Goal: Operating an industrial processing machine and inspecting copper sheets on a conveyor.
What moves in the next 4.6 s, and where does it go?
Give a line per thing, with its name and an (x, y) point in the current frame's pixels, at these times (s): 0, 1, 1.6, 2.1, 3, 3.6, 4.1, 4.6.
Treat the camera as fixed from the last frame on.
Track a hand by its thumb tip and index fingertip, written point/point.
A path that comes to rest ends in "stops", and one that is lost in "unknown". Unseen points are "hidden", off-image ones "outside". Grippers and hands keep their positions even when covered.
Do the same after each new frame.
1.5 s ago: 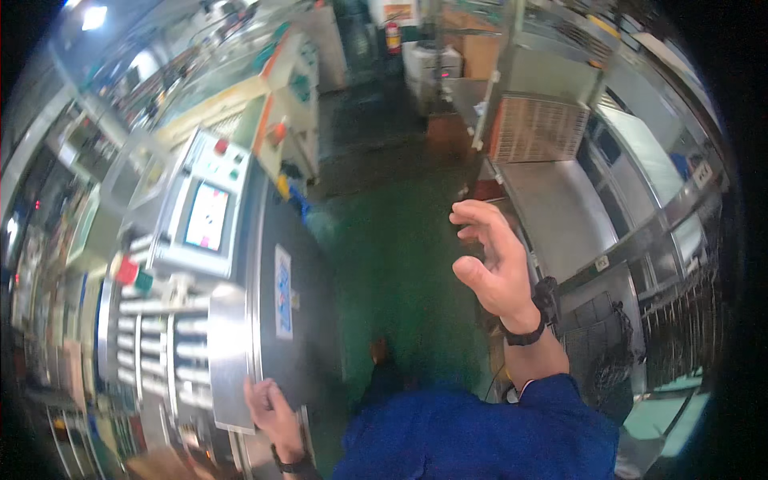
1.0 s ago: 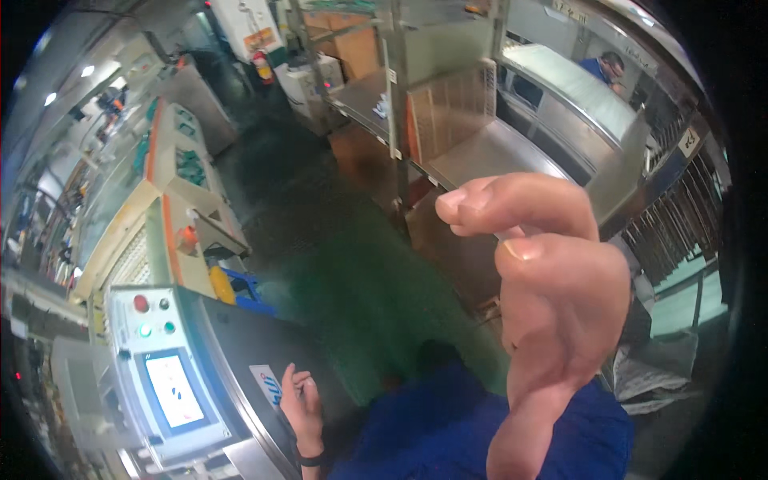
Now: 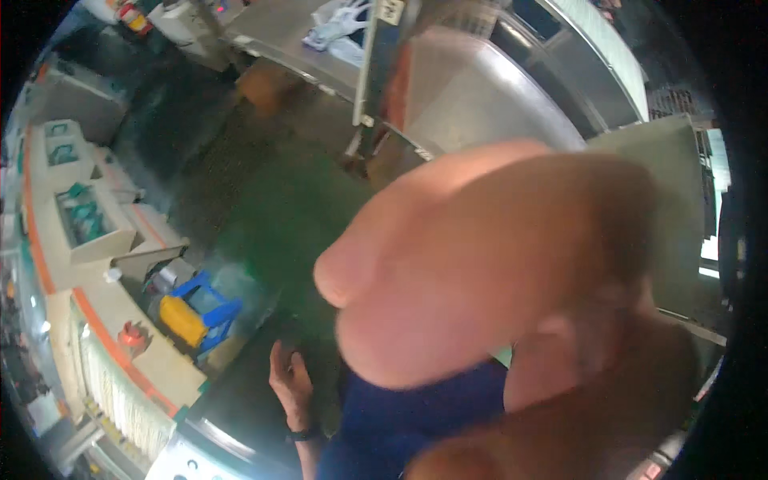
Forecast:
left hand: (294, 357)/(279, 343) (287, 388)/(272, 376) (294, 364)/(272, 352) (217, 104)/(203, 87) (324, 478)/(334, 471) outside outside outside

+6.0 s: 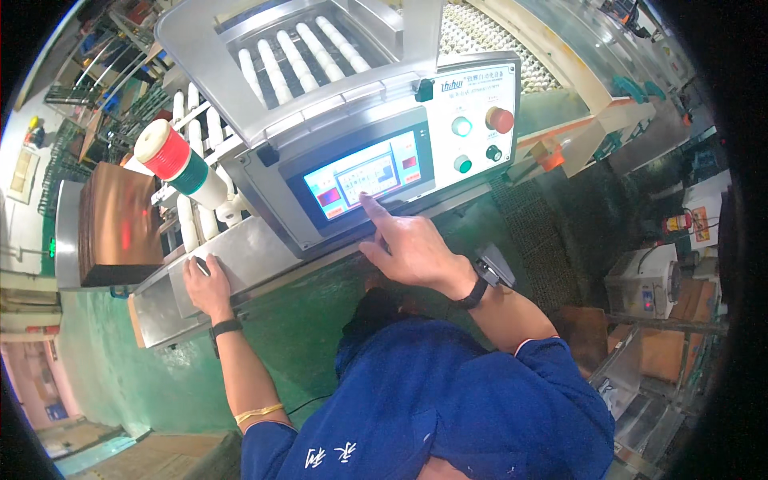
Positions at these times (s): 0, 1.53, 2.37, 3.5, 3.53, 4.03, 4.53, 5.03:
right hand: (369, 247)/(368, 189) (378, 246)/(375, 187) (389, 277)/(383, 235) (363, 268)/(363, 210) (360, 267)/(361, 209) (339, 263)/(349, 205) (335, 244)/(348, 192) (355, 272)/(363, 222)

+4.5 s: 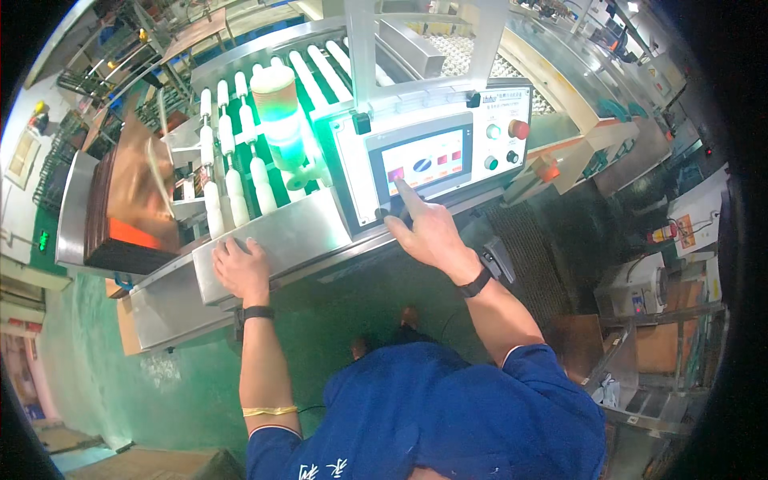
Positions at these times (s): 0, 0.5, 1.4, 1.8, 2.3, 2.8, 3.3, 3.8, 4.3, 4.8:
right hand: (390, 222)/(402, 179) (403, 251)/(410, 208) (399, 244)/(409, 196) (397, 237)/(407, 187) (394, 230)/(403, 180) (393, 229)/(399, 178) (396, 243)/(403, 195) (401, 240)/(409, 195) (401, 237)/(409, 188) (392, 232)/(398, 182)

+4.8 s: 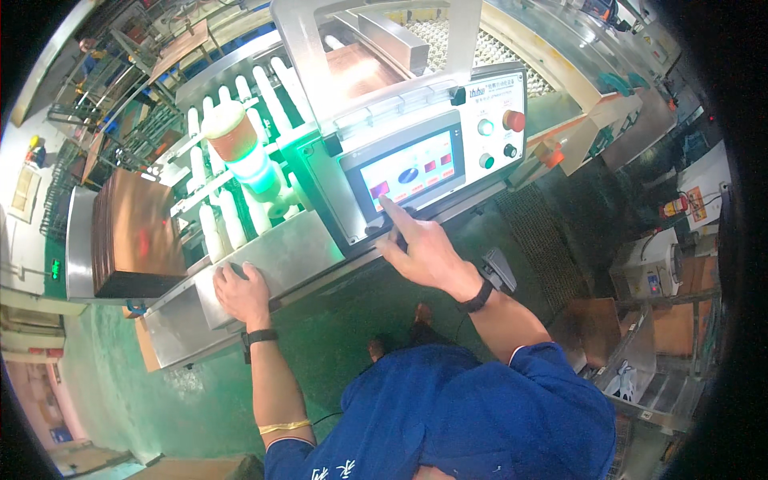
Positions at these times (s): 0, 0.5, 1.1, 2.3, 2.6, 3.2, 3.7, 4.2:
right hand: (383, 248)/(385, 194) (388, 273)/(389, 223) (393, 279)/(391, 236) (385, 299)/(383, 256) (388, 303)/(384, 263) (384, 311)/(379, 272) (387, 311)/(382, 274) (386, 315)/(381, 278)

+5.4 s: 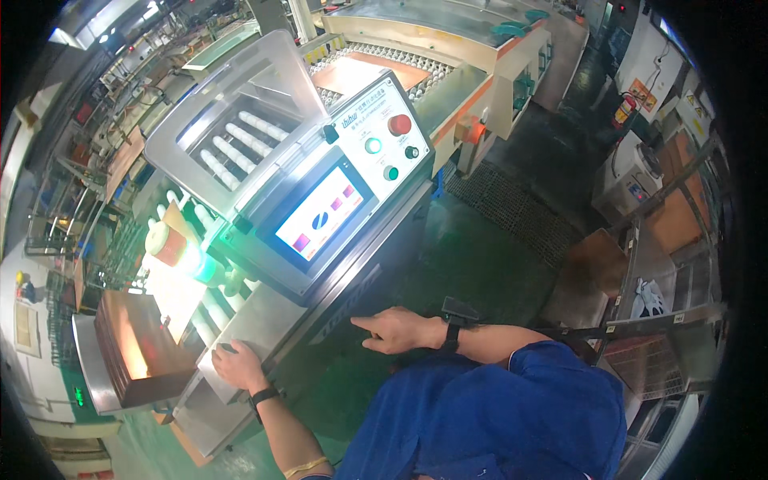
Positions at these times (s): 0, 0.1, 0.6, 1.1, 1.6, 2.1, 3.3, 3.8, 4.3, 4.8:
left hand: (232, 342)/(218, 347) (232, 343)/(218, 347) (231, 345)/(218, 350) (228, 350)/(214, 354) (228, 349)/(215, 353) (227, 352)/(215, 356) (226, 355)/(214, 359) (225, 354)/(212, 359) (224, 358)/(213, 362) (222, 363)/(212, 368)
right hand: (369, 345)/(356, 320) (371, 344)/(358, 320) (382, 329)/(369, 310) (412, 305)/(400, 287) (419, 298)/(408, 280) (427, 276)/(417, 259) (424, 256)/(415, 240) (439, 220)/(433, 204) (461, 149)/(459, 138) (447, 98)/(445, 93)

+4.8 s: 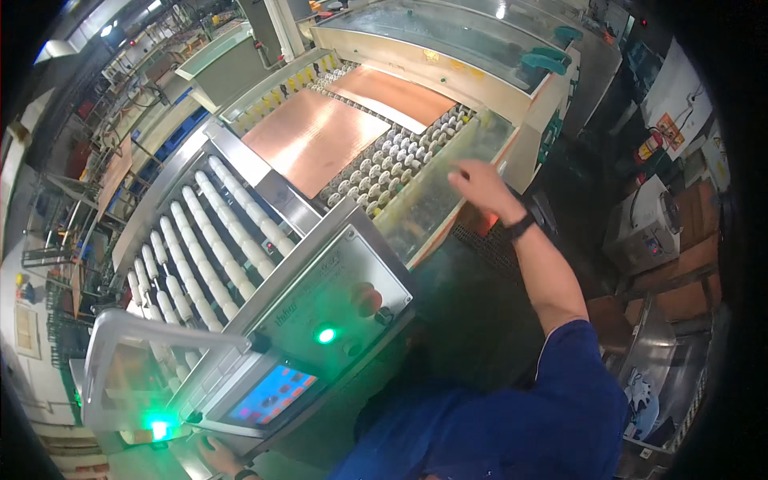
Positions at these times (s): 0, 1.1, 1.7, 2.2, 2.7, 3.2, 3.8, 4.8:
right hand: (453, 177)/(452, 164) (411, 117)/(414, 115) (419, 121)/(425, 117) (424, 184)/(430, 176) (433, 164)/(441, 156) (441, 164)/(448, 161) (428, 173)/(435, 172) (427, 172)/(434, 176)

